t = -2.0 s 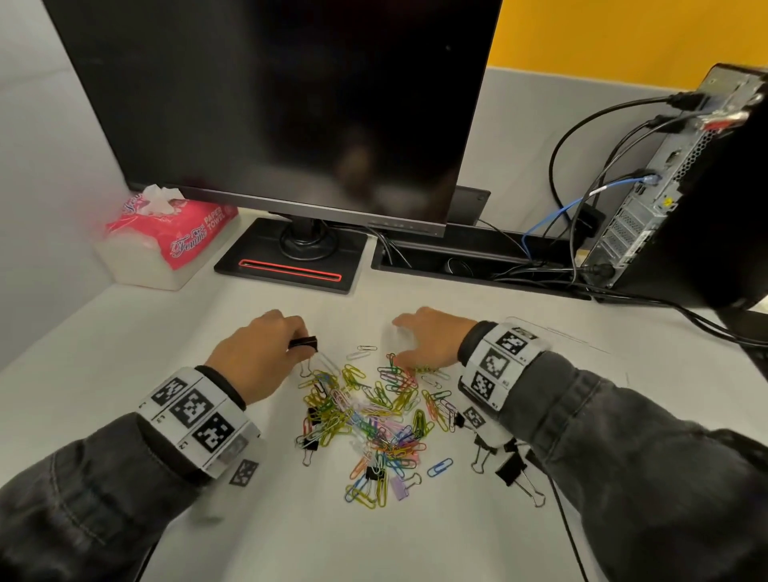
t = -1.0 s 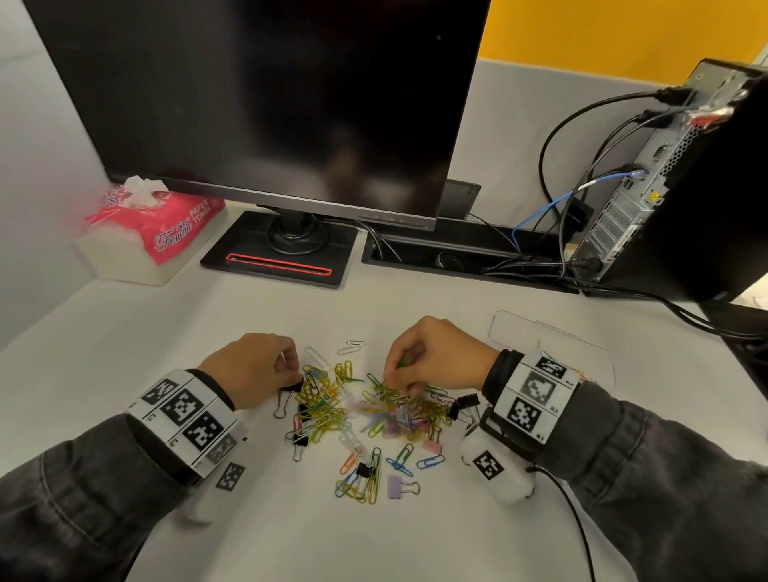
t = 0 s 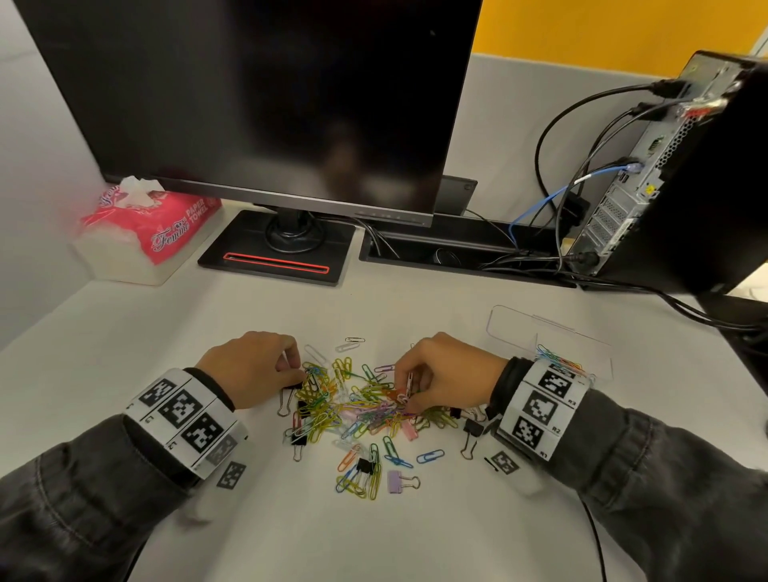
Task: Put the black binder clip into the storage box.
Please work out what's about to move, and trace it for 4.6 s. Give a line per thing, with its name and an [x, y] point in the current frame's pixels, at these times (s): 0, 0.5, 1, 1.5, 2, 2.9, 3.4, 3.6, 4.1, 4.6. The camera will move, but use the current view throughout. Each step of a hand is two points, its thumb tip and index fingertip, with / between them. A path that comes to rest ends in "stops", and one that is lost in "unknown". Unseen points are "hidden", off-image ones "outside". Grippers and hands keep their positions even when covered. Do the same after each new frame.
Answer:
bunch of multicolored paper clips: [390, 406] [381, 403] [371, 392] [410, 356] [579, 309] [577, 350] [594, 346] [568, 355] [574, 361] [576, 363]
left hand: [309, 372]/[298, 369] [310, 369]/[297, 368] [309, 369]/[296, 368] [311, 369]/[297, 370] [314, 358]/[303, 356] [547, 331]/[551, 330] [582, 347]/[578, 346] [564, 329]/[571, 325] [558, 364]/[563, 349] [554, 368]/[559, 354]
right hand: [403, 408]/[400, 393] [376, 399]/[376, 377] [372, 404]/[369, 384] [412, 362]/[405, 351] [581, 306]/[572, 292] [584, 357]/[595, 345] [592, 346]/[606, 334] [578, 360]/[579, 351] [615, 369]/[583, 360] [605, 378]/[576, 370]

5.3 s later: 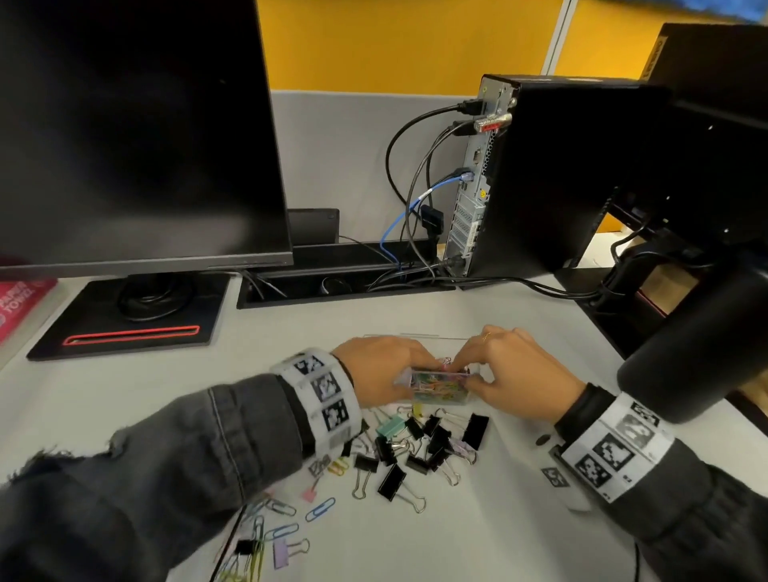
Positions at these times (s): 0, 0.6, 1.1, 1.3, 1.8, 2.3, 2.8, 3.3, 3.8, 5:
purple binder clip: [282, 552] [282, 552] [282, 552] [283, 545] [286, 528] [175, 482] hidden hidden hidden hidden
pink binder clip: [310, 493] [310, 493] [310, 496] [311, 497] hidden hidden hidden hidden hidden [405, 432]
clear plastic storage box: [426, 372] [409, 370] stops
small bunch of colored paper clips: hidden hidden hidden hidden hidden hidden hidden hidden [293, 462] [327, 391]
black binder clip: [356, 430] [356, 430] [356, 430] [356, 430] [356, 430] [349, 442] [374, 431] hidden hidden [373, 425]
left hand: [417, 386]/[448, 361] [264, 426]/[272, 412] [246, 487]/[246, 480] [291, 545]/[282, 509] [298, 519]/[303, 501] [200, 489]/[183, 477] [130, 548]/[134, 521] [168, 512]/[174, 465] [254, 489]/[268, 452] [220, 461]/[229, 444]
right hand: [461, 373]/[443, 365] [339, 466]/[321, 423] [315, 495]/[315, 491] [316, 498]/[305, 484] [363, 425]/[364, 420] [342, 459]/[334, 444] [369, 448]/[374, 439] [302, 474]/[292, 433] [308, 467]/[298, 451] [328, 401]/[323, 390]

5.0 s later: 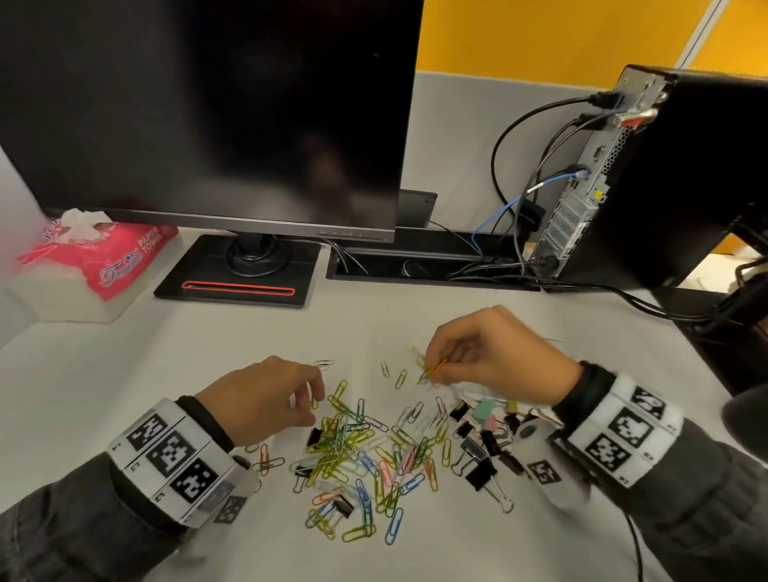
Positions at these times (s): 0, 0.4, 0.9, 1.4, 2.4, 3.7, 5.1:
small bunch of colored paper clips: [431, 368] [523, 334] [531, 366] [531, 366] [531, 366] hidden hidden
bunch of yellow-green paper clips: [336, 444] [336, 444] [336, 444] [336, 444] [352, 428] [546, 340] [532, 360]
left hand: [320, 414]/[327, 401] [329, 418]/[334, 406] [330, 420]/[335, 407] [331, 415]/[336, 403] [339, 449]/[331, 429] [323, 447]/[312, 431] [326, 444]/[314, 431]
right hand: [432, 378]/[428, 367] [535, 342]/[525, 336] [555, 352]/[544, 349] [552, 343]/[532, 339] [350, 467]/[346, 405] [553, 351]/[546, 340] [566, 339]/[564, 334]

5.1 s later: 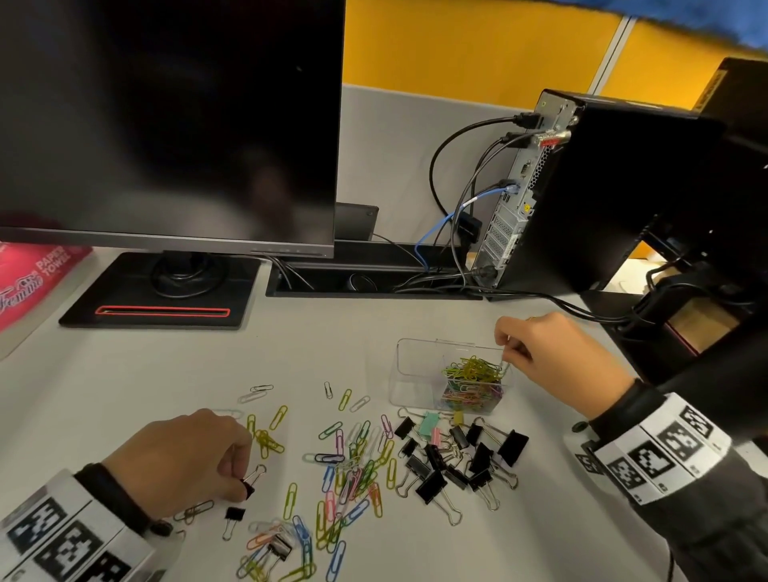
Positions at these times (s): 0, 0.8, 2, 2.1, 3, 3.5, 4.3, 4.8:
few pink and white paper clips: hidden hidden hidden hidden hidden hidden [328, 456] [355, 425]
right hand: [502, 349]/[501, 344] [493, 359]/[494, 360] [491, 382]/[480, 368] [486, 391]/[474, 377] [507, 366]/[502, 375] [521, 366]/[507, 381] [333, 467]/[311, 436] [346, 432]/[343, 425]

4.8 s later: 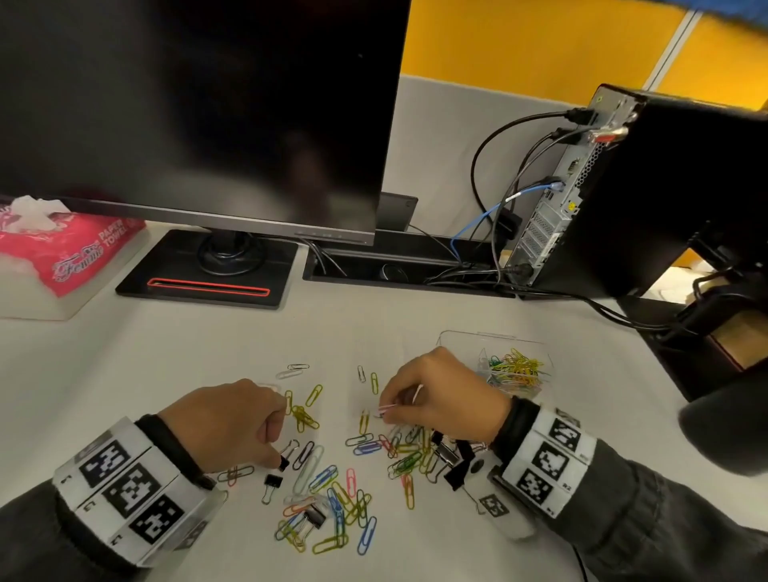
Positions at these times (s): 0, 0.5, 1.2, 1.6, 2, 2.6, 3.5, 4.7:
few pink and white paper clips: [390, 408] [512, 336] [513, 360] [511, 360] [500, 366] hidden hidden hidden
right hand: [382, 414]/[379, 407] [516, 343]/[510, 338] [515, 351]/[508, 351] [526, 353]/[523, 353] [503, 365]/[508, 367] [403, 485]/[375, 398] [402, 389]/[397, 389] [339, 528]/[311, 440]

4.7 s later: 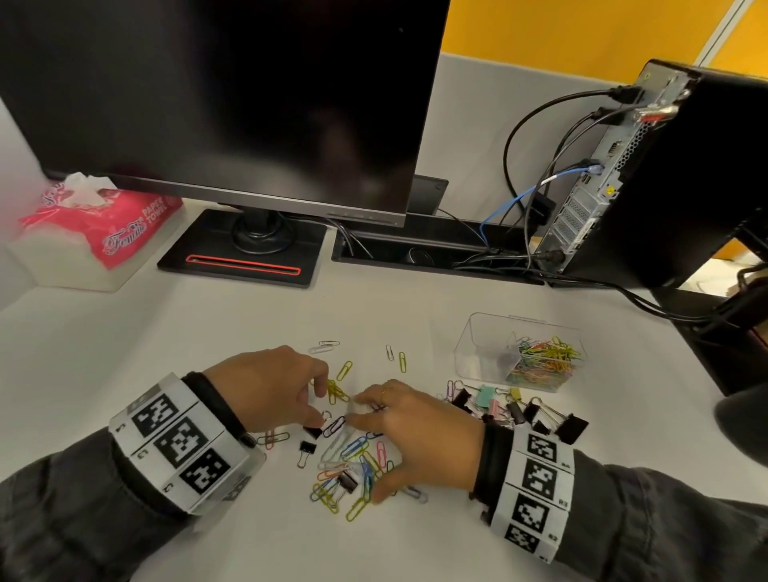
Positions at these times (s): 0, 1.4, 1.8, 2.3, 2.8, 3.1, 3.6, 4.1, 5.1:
few blue paper clips: [364, 450] [392, 403] [529, 315] [532, 330] [535, 345] stops
small black binder clip: [347, 481] [347, 481] [347, 481] [347, 481] [349, 466] [355, 463] [369, 463] [314, 396] [269, 400]
black binder clip: [462, 397] [462, 397] [462, 397] [462, 397] [460, 398] [459, 399] [468, 408] [485, 416] [479, 411]
left hand: [330, 419]/[327, 396] [325, 414]/[319, 397] [327, 417]/[321, 402] [342, 430]/[340, 414] [355, 461]/[351, 446] [357, 454]/[376, 443] [381, 466]/[383, 445] [320, 406]/[319, 388] [266, 398]/[273, 386]
right hand: [370, 494]/[342, 412] [394, 412]/[384, 399] [529, 325]/[526, 309] [507, 386]/[492, 373] [436, 413]/[424, 397] [461, 404]/[435, 386] [471, 432]/[460, 404] [484, 445]/[486, 418] [309, 432]/[258, 424]

